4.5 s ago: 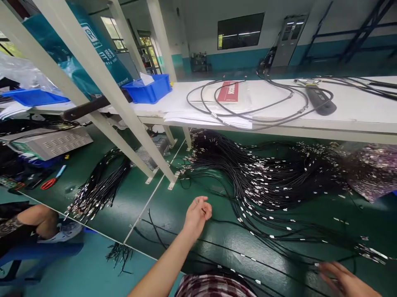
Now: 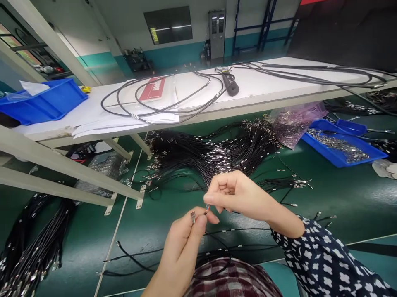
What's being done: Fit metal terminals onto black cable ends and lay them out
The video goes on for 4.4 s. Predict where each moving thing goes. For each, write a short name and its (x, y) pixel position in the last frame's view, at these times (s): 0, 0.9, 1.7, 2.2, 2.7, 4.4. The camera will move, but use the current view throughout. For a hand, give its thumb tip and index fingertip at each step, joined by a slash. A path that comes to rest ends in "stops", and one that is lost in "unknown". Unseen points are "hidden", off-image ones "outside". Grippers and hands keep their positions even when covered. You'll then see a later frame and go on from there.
black cable with metal terminals: (214, 243) (223, 242) (223, 235) (227, 230) stops
black cable with metal terminals: hidden hidden hidden (225, 207) (227, 208) (236, 249)
left hand: (206, 216)/(218, 223) (203, 217)/(216, 231) (140, 206)/(155, 207) unknown
right hand: (200, 201)/(211, 207) (199, 201)/(218, 214) (283, 165)/(283, 178) (346, 197)/(342, 198) (244, 186)/(246, 185) (247, 251)/(245, 252)

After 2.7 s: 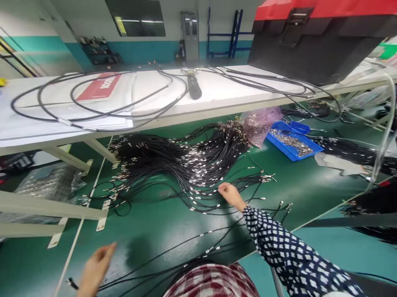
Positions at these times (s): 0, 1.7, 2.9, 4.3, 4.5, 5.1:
black cable with metal terminals: (205, 213) (214, 254) (166, 276) (193, 265) (192, 266) (210, 250)
right hand: (220, 188)/(221, 187) (223, 254)/(222, 256) (182, 195)/(177, 201) (169, 225)/(180, 235) (170, 223)/(182, 235) (219, 190)/(219, 191)

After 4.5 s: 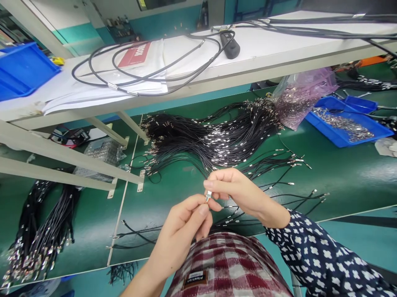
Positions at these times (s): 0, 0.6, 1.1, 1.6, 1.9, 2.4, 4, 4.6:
black cable with metal terminals: (222, 224) (246, 214) (226, 211) (188, 226) (170, 238) hidden (225, 221) (217, 209)
left hand: (208, 205)/(219, 209) (177, 186)/(181, 200) (183, 184)/(191, 187) (193, 170)/(206, 171) (202, 190)/(210, 203) (204, 204)/(218, 216) unknown
right hand: (204, 184)/(214, 197) (244, 168)/(243, 170) (242, 172)/(240, 176) (200, 237)/(200, 238) (216, 176)/(212, 183) (209, 168)/(220, 191) (281, 183)/(280, 182) (229, 190)/(226, 189)

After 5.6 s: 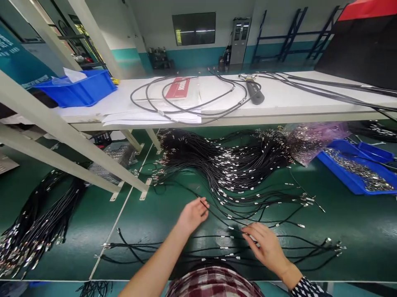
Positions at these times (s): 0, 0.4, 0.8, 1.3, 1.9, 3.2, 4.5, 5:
black cable with metal terminals: (231, 228) (230, 217) (225, 228) (233, 245) (240, 252) (243, 253) (240, 251) (237, 252)
left hand: (201, 197)/(205, 199) (175, 179)/(180, 179) (174, 189)/(178, 193) (214, 233)/(222, 243) (219, 234)/(225, 244) (220, 243)/(224, 258) (218, 238)/(224, 254) (215, 234)/(225, 247)
right hand: (246, 235)/(241, 232) (282, 221)/(282, 219) (276, 229)/(268, 223) (226, 213)/(223, 214) (223, 215)/(228, 230) (223, 230)/(230, 246) (224, 221)/(230, 237) (223, 223)/(222, 232)

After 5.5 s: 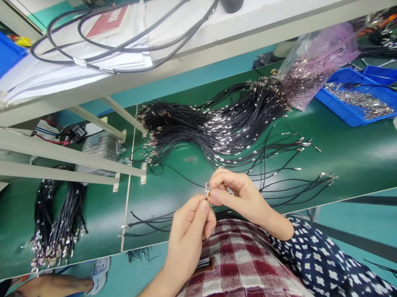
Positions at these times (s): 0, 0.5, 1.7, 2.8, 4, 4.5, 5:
black cable with metal terminals: (230, 213) (230, 214) (202, 202) (220, 228) (225, 227) (218, 188) (228, 199)
left hand: (207, 201)/(213, 217) (208, 201)/(211, 221) (202, 147)/(209, 149) (208, 178)/(223, 192) (198, 200)/(215, 175) unknown
right hand: (211, 195)/(214, 198) (208, 196)/(212, 196) (206, 213)/(207, 222) (199, 155)/(204, 166) (213, 152)/(224, 164) outside (303, 163)/(304, 161)

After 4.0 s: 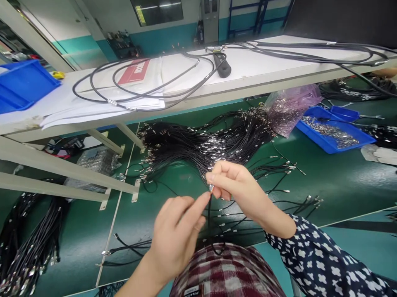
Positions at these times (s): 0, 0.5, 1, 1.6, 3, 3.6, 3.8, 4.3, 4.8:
black cable with metal terminals: (217, 252) (212, 209) (221, 222) (221, 222) hidden hidden hidden hidden hidden
black cable with metal terminals: hidden (219, 208) (219, 208) (219, 199) (200, 227) (217, 230) (217, 229) (225, 225) (209, 237)
right hand: (208, 175)/(216, 185) (369, 161)/(378, 179) (290, 186)/(291, 184) (230, 188)/(228, 188) (198, 190)/(202, 193) (193, 197)/(208, 208) (192, 198)/(208, 211) (239, 185)/(241, 184) (226, 194)/(222, 192)

